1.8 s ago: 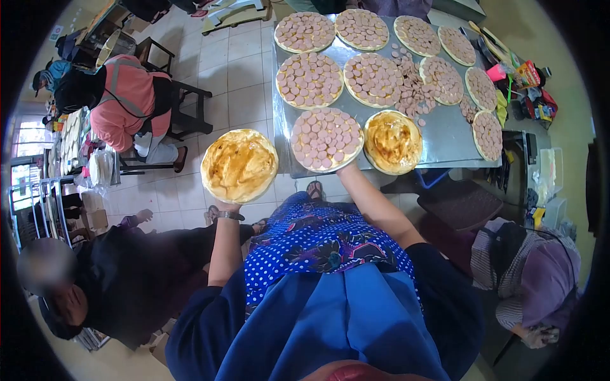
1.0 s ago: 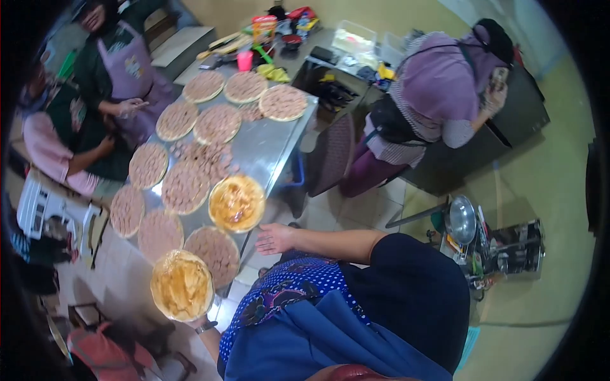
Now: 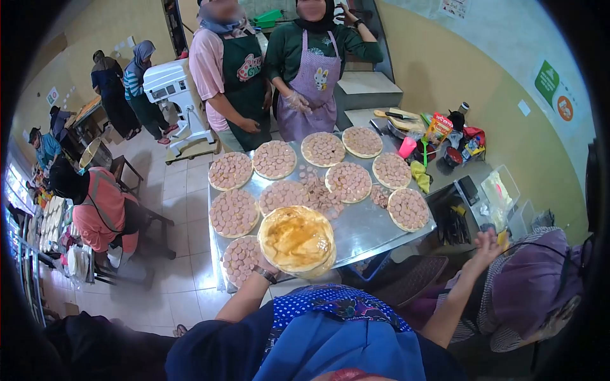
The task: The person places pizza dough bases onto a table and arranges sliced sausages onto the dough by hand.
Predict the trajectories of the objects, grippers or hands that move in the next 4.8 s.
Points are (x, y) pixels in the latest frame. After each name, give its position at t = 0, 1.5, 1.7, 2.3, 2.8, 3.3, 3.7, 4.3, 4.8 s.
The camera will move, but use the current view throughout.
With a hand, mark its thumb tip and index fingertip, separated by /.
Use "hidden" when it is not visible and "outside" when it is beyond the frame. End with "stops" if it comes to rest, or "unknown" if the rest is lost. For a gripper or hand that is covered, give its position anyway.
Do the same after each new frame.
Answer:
sauce-covered pizza base: hidden (351, 246) (361, 250) (369, 231) (364, 228) stops
small bunch of sausage slices: hidden hidden hidden hidden hidden (336, 191) (303, 177) (365, 199) (369, 205)
right hand: (488, 234)/(503, 233) (408, 245)/(389, 250) (407, 242)/(389, 245) (406, 223)/(393, 224) (394, 223)/(384, 222) (342, 191)/(339, 189) (310, 178)/(306, 176) (364, 199)/(364, 197) (371, 203)/(371, 201)

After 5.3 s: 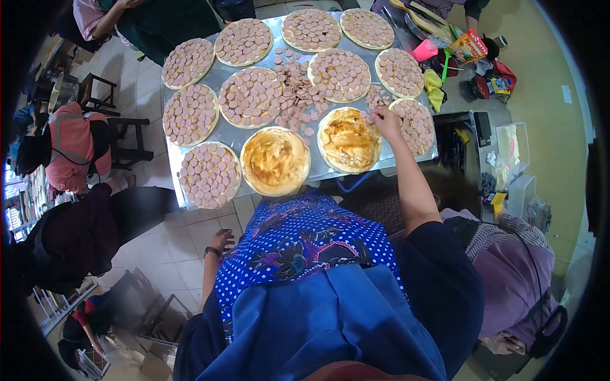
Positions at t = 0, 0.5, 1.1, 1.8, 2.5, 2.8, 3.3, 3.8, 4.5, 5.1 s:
small bunch of sausage slices: (370, 117) (373, 120) (380, 126) hidden hidden hidden hidden hidden hidden hidden
left hand: (230, 231)/(231, 229) (228, 229)/(230, 228) (230, 229)/(231, 228) (228, 233)/(229, 233) (234, 250)/(235, 249) (231, 235)/(232, 234) (231, 235)/(232, 234) (232, 235)/(233, 234) (235, 241)/(235, 238) (246, 281)/(247, 276)
right hand: (371, 117)/(374, 112) (374, 122)/(376, 117) (381, 127)/(384, 126) (374, 124)/(374, 119) (363, 110)/(361, 104) (373, 117)/(372, 112) (378, 124)/(370, 117) (374, 121)/(379, 118) (383, 109)/(385, 108) (272, 134)/(269, 131)

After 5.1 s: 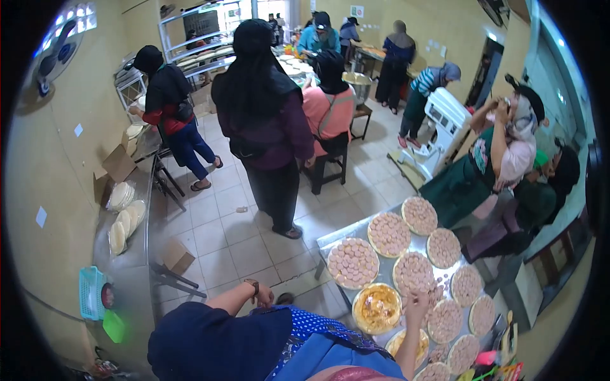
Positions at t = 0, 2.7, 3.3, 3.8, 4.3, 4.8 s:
right hand: (411, 297)/(413, 294) (173, 88)/(189, 70) (204, 244)/(208, 235) (198, 236)/(200, 236) (275, 280)/(280, 278) (280, 291)/(285, 288)

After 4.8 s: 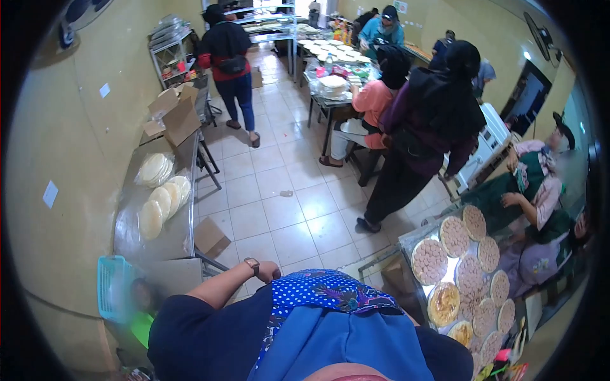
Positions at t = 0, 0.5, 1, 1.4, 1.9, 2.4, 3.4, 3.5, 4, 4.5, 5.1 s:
pink sausage slice: hidden hidden hidden (481, 295) (479, 300) (474, 334) hidden hidden hidden hidden hidden
left hand: (271, 281)/(274, 281) (296, 273)/(299, 276) (345, 280)/(343, 279) (369, 292)/(366, 291) (379, 294)/(374, 292) (393, 281)/(390, 283) (363, 291)/(358, 290) (365, 292)/(358, 293) (378, 287)/(374, 286) (366, 293)/(361, 293) (361, 295)/(357, 293)
right hand: (359, 287)/(361, 283) (378, 300)/(379, 296) (454, 301)/(453, 299) (480, 296)/(480, 297) (480, 300)/(480, 300) (474, 334)/(475, 335) (483, 300)/(484, 296) (483, 300)/(485, 299) (484, 305)/(484, 305) (482, 304)/(484, 303) (480, 285)/(482, 282)

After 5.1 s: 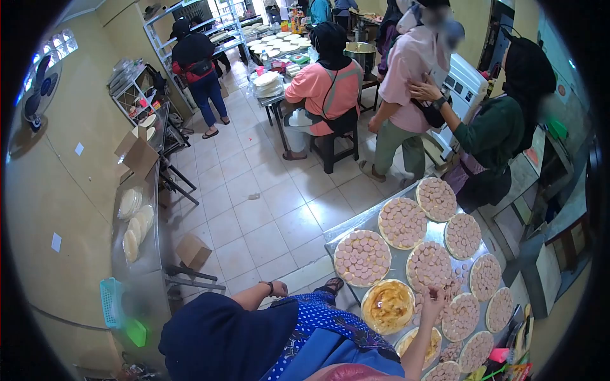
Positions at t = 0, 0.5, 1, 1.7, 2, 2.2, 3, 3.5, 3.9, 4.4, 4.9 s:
pink sausage slice: (433, 291) (429, 272) (425, 260) (411, 267) (407, 272) (407, 273) (401, 280) stops
left hand: (287, 297)/(286, 295) (285, 284)/(284, 284) (284, 278)/(288, 282) (277, 289)/(283, 290) (281, 290)/(282, 289) (278, 289)/(279, 289) (285, 294)/(284, 294) stops
right hand: (426, 292)/(430, 288) (423, 270)/(426, 268) (418, 259)/(421, 256) (405, 266)/(407, 264) (400, 271)/(402, 269) (400, 272)/(403, 270) (395, 280)/(397, 277) (394, 279)/(396, 277) unknown

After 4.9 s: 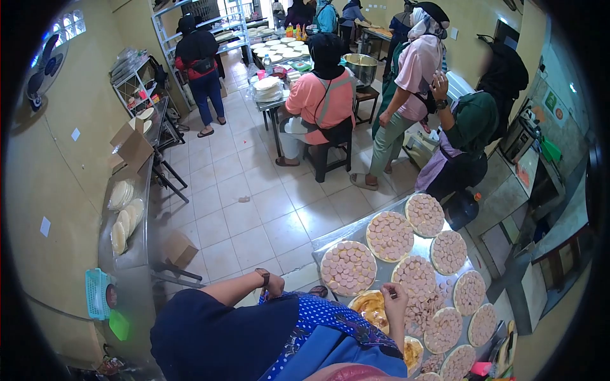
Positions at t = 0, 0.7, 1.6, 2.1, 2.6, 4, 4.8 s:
pink sausage slice: (389, 290) hidden (420, 348) hidden hidden hidden hidden
pink sausage slice: hidden hidden hidden (422, 331) (423, 344) hidden hidden
left hand: (276, 297)/(274, 298) (279, 296)/(279, 297) (284, 298)/(284, 297) (287, 299)/(286, 299) (284, 295)/(284, 295) (287, 293)/(286, 293) (280, 294)/(279, 294)
right hand: (384, 290)/(386, 287) (397, 296)/(400, 294) (420, 348)/(423, 348) (423, 333)/(425, 332) (423, 344)/(425, 344) (416, 342)/(418, 342) (413, 338)/(415, 337)

